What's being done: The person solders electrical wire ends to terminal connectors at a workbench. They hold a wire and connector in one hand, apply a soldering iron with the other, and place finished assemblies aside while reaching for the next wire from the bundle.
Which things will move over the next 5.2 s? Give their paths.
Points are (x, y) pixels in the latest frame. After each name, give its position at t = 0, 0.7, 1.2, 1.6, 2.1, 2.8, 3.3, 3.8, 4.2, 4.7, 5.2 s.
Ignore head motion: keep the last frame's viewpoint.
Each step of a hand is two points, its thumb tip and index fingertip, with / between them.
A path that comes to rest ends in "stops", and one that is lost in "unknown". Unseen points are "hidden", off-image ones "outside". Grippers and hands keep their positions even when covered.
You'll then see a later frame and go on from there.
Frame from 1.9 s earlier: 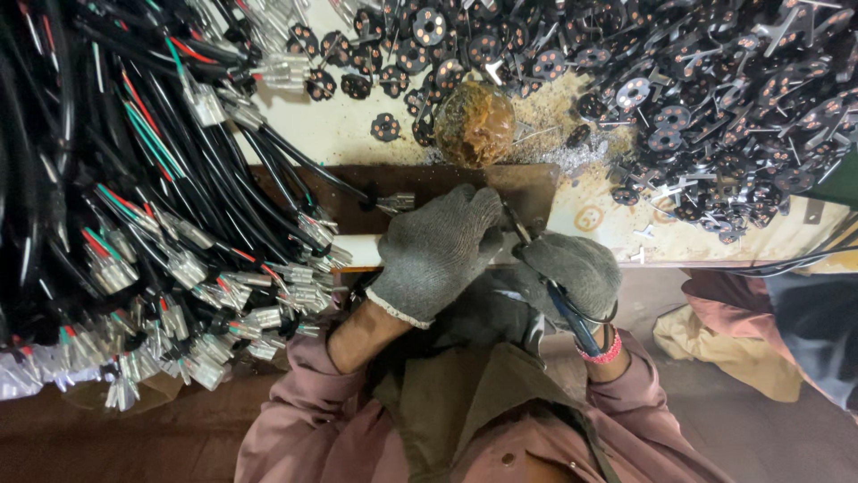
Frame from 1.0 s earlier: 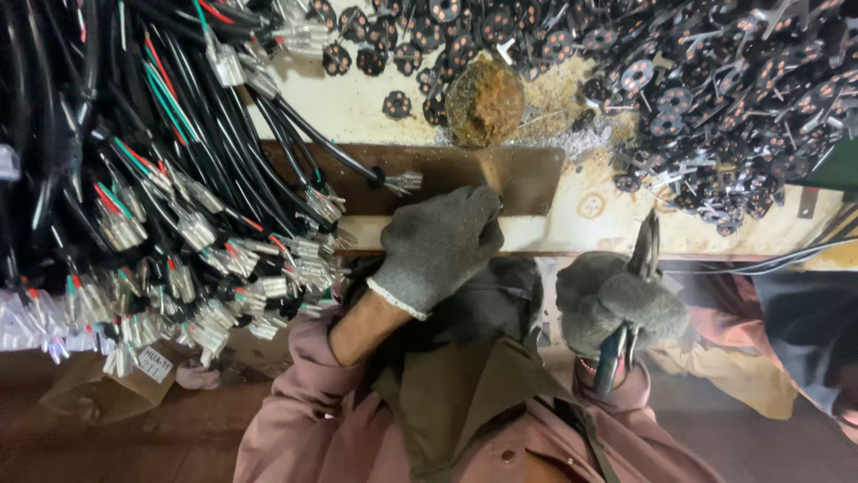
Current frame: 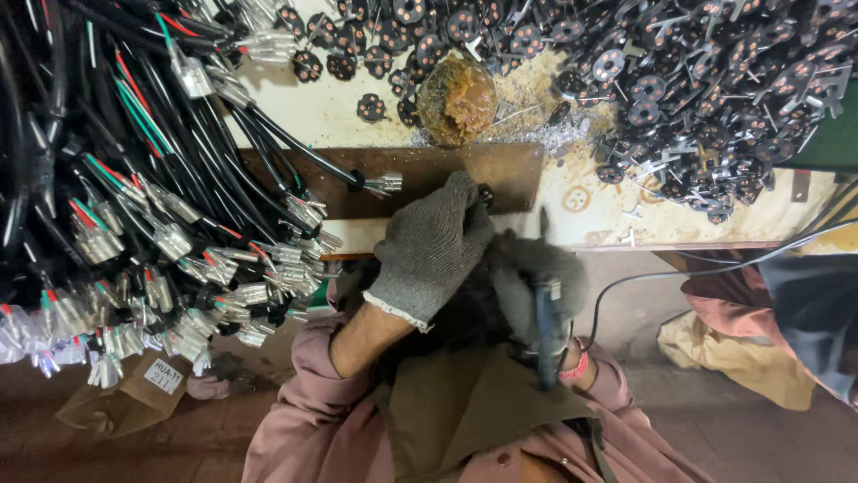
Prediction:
blue-handled soldering iron: (546, 295) (556, 251) (568, 255) (562, 245) (581, 242) (598, 236) (596, 239) (537, 250) (540, 247) (541, 245) (557, 264)
black cable with coloured wires: (475, 208) (477, 225) (468, 217) (482, 221) (502, 221) (427, 88) (397, 118) (478, 227) (475, 208) stops
round black terminal disc: (484, 196) (492, 199) (478, 182) (488, 191) (508, 194) (391, 54) (379, 76) (486, 203) (484, 196) stops
left hand: (487, 211)/(471, 200) (467, 235)/(473, 225) (464, 226)/(461, 211) (478, 229)/(476, 214) (496, 230)/(496, 221) (407, 216)/(412, 184) (416, 139)/(407, 131) (465, 240)/(467, 222) (469, 222)/(471, 203) (470, 214)/(473, 192) (469, 213)/(471, 195)
right hand: (504, 263)/(508, 250) (500, 237)/(509, 218) (517, 243)/(557, 219) (513, 226)/(539, 202) (528, 215)/(581, 199) (549, 195)/(605, 195) (545, 201)/(583, 202) (498, 222)/(515, 207) (492, 230)/(515, 209) (494, 225)/(495, 185) (513, 246)/(522, 231)

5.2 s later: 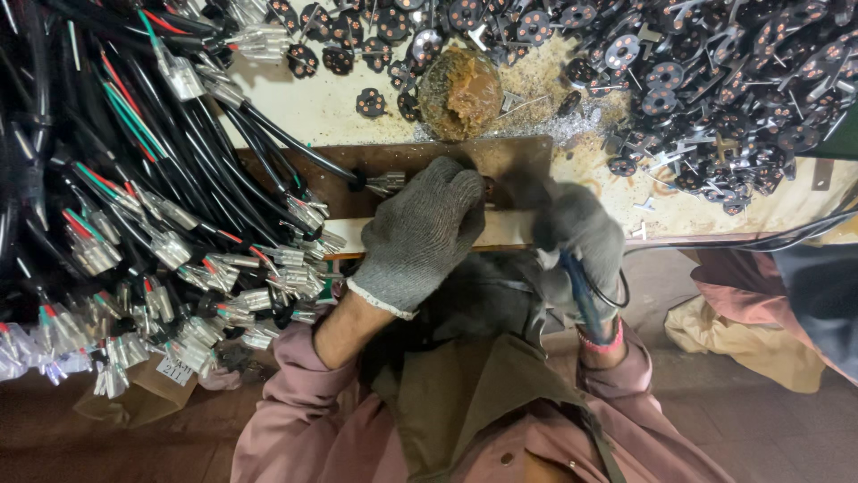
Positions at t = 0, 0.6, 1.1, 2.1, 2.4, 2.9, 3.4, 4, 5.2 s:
blue-handled soldering iron: (566, 258) (537, 274) (537, 274) (545, 270) (551, 266) (552, 271) (622, 270) (601, 227) (505, 261)
black cable with coloured wires: (483, 201) (485, 196) (485, 194) (486, 195) (489, 195) (487, 193) (466, 199) (453, 194) (457, 194)
round black terminal disc: (487, 189) (487, 188) (489, 187) (490, 189) (494, 188) (491, 187) (469, 194) (457, 185) (461, 188)
left hand: (474, 207)/(477, 189) (481, 215)/(476, 186) (488, 228)/(480, 191) (488, 230)/(485, 193) (488, 217)/(487, 187) (487, 226)/(481, 195) (464, 214)/(463, 193) (451, 204)/(453, 185) (462, 226)/(459, 192)
right hand: (520, 240)/(530, 224) (512, 264)/(521, 247) (512, 266)/(523, 248) (517, 255)/(528, 240) (518, 254)/(531, 238) (521, 260)/(535, 243) (574, 264)/(578, 241) (544, 170)/(560, 155) (509, 221)/(506, 200)

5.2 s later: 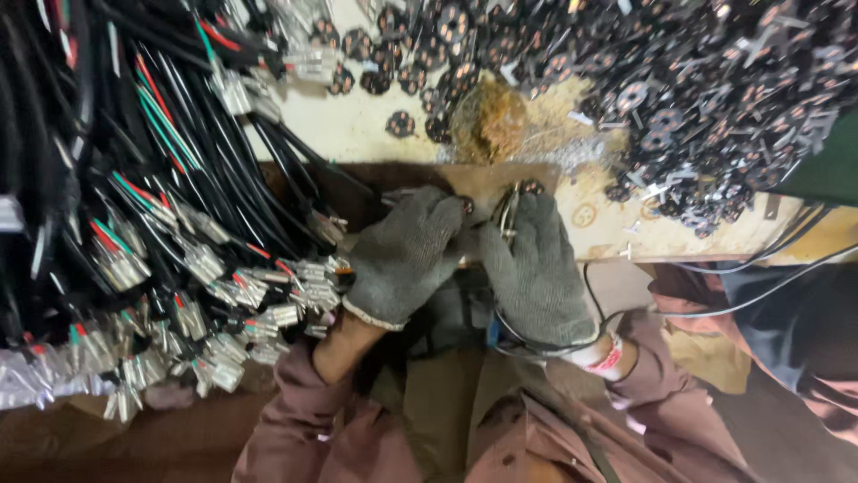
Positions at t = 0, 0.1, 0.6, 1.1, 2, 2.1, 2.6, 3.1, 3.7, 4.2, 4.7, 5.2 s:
blue-handled soldering iron: (501, 275) (528, 269) (620, 274) (561, 250) (597, 216) (593, 218) (537, 280) (615, 286) (562, 268) (558, 271) (555, 272) (544, 292)
black cable with coloured wires: (461, 211) (463, 209) (495, 216) (455, 239) hidden hidden hidden hidden hidden hidden hidden hidden
black cable with coloured wires: (324, 165) (324, 165) (324, 165) (324, 165) (429, 209) (441, 214) (499, 238) (473, 245) (483, 254) (476, 256) (474, 245) (471, 254)
round black terminal disc: (465, 205) (466, 204) (499, 210) (481, 216) hidden hidden hidden hidden hidden hidden hidden hidden
left hand: (464, 241)/(464, 209) (462, 230)/(464, 205) (487, 237)/(483, 216) (438, 255)/(432, 234) (335, 184)/(313, 151) (323, 189)/(314, 155) (513, 265)/(512, 224) (466, 253)/(465, 248) (468, 257)/(469, 246) (469, 267)/(475, 249) (469, 244)/(468, 235) (460, 256)/(467, 251)
right hand: (506, 238)/(503, 218) (526, 227)/(518, 212) (599, 262)/(589, 237) (516, 225)/(539, 218) (565, 198)/(585, 188) (563, 194)/(580, 187) (502, 257)/(527, 239) (553, 253)/(562, 238) (489, 253)/(506, 231) (487, 262)/(497, 244) (501, 253)/(486, 241) (487, 264)/(500, 253)

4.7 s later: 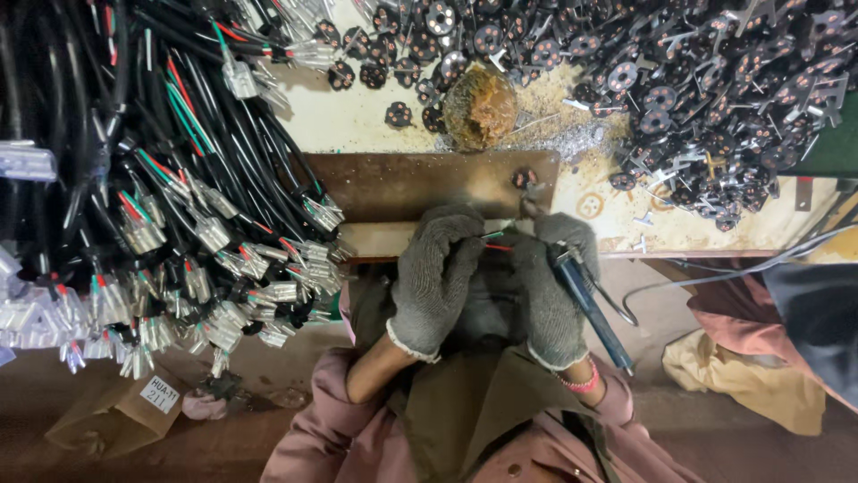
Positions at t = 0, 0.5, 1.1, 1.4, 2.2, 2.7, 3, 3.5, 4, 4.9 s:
blue-handled soldering iron: (568, 271) (558, 294) (586, 269) (573, 258) (556, 246) (567, 277) (562, 279) (556, 281) (564, 283) (551, 279)
black cable with coloured wires: (480, 240) (479, 252) (502, 258) (454, 167) (482, 204) (488, 197) (488, 196) (492, 192) stops
round black terminal disc: (524, 178) (524, 178) (524, 178) (524, 178) (498, 186) stops
left hand: (476, 239)/(474, 230) (468, 252)/(475, 248) (500, 263)/(503, 256) (463, 165)/(446, 163) (488, 210)/(477, 205) (491, 215)/(483, 210) (490, 222)/(480, 218) (500, 222)/(491, 213) stops
right hand: (512, 253)/(497, 241) (500, 267)/(513, 255) (527, 263)/(570, 242) (525, 214)/(550, 203) (502, 217)/(531, 208) (537, 271)/(561, 242) (529, 269)/(544, 248) (526, 264)/(539, 248) (531, 270)/(544, 250) (525, 269)/(537, 247)

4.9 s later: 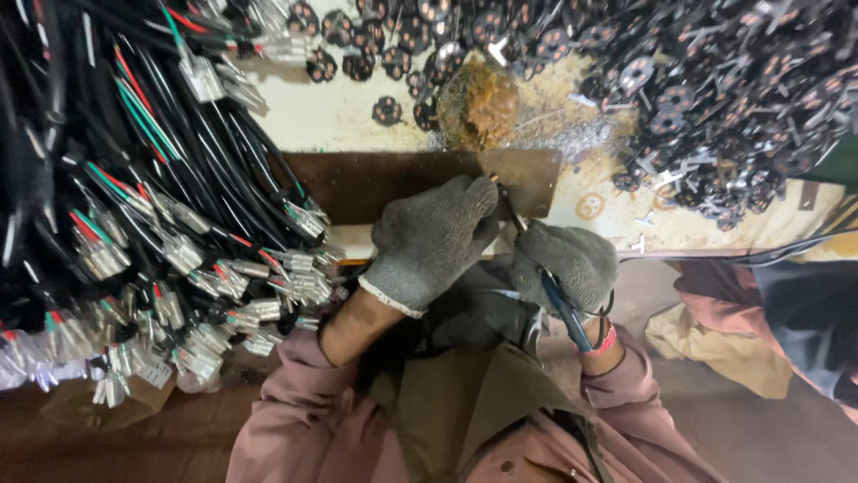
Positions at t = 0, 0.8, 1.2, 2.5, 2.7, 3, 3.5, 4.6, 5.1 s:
blue-handled soldering iron: (546, 272) (592, 279) (618, 269) (564, 255) (564, 249) (562, 255) (568, 245) (595, 242) (546, 251)
black cable with coloured wires: (491, 184) (490, 185) (484, 197) (475, 224) (483, 231) (476, 224) (485, 220) (415, 101) (484, 230)
round black terminal disc: (500, 190) (499, 192) (491, 199) (492, 185) (485, 196) (477, 182) (483, 183) (389, 64) (493, 203)
left hand: (494, 217)/(489, 202) (491, 224)/(483, 211) (488, 223)/(476, 213) (471, 238)/(467, 204) (476, 245)/(483, 228) (474, 232)/(471, 220) (479, 231)/(474, 223) (433, 116)/(417, 114) (470, 239)/(467, 220)
right hand: (519, 260)/(532, 240) (534, 254)/(556, 233) (569, 240)/(602, 228) (503, 240)/(529, 227) (551, 254)/(566, 217) (545, 263)/(553, 218) (503, 235)/(511, 211) (540, 216)/(589, 207) (507, 222)/(521, 201)

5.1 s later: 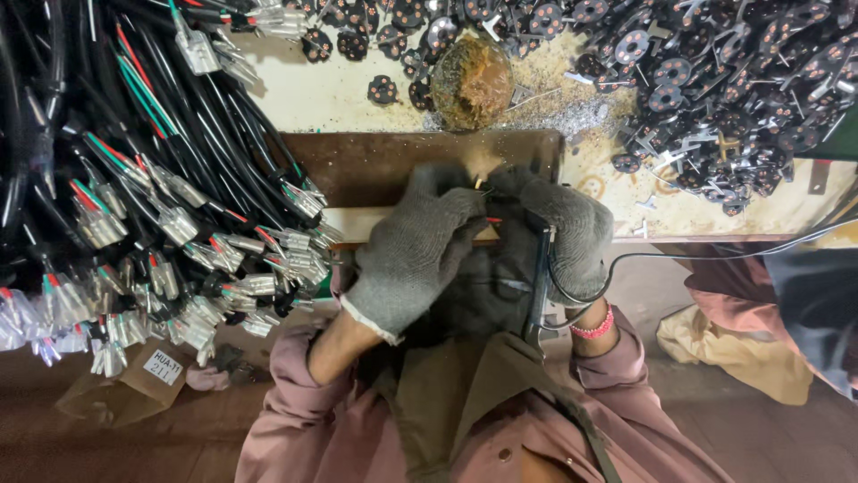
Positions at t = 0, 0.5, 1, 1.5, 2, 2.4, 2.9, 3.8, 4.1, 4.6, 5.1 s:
blue-handled soldering iron: (547, 239) (549, 239) (549, 236) (551, 266) (543, 269) (556, 261) (538, 265) (547, 269) (542, 271) (586, 236) (587, 229)
black cable with coloured wires: (484, 217) (500, 233) (485, 194) (486, 192) (490, 189) (494, 185) (491, 185) (493, 187) (491, 188) (457, 191) (458, 193)
round black terminal disc: (493, 190) (494, 187) (493, 185) (491, 187) (493, 185) (498, 181) (496, 182) (498, 185) (496, 185) (461, 185) (464, 187)
left hand: (469, 226)/(466, 207) (495, 244)/(495, 224) (480, 201)/(475, 187) (482, 201)/(480, 190) (490, 207)/(487, 191) (491, 201)/(488, 182) (492, 222)/(488, 193) (504, 227)/(490, 199) (499, 226)/(480, 207) (455, 193)/(444, 197) (459, 200)/(450, 200)
right hand: (507, 211)/(521, 189) (520, 216)/(533, 191) (501, 223)/(519, 187) (518, 262)/(530, 239) (511, 260)/(529, 240) (528, 249)/(539, 227) (513, 252)/(525, 237) (519, 255)/(537, 243) (518, 265)/(528, 249) (536, 208)/(551, 204) (555, 204)/(563, 184)

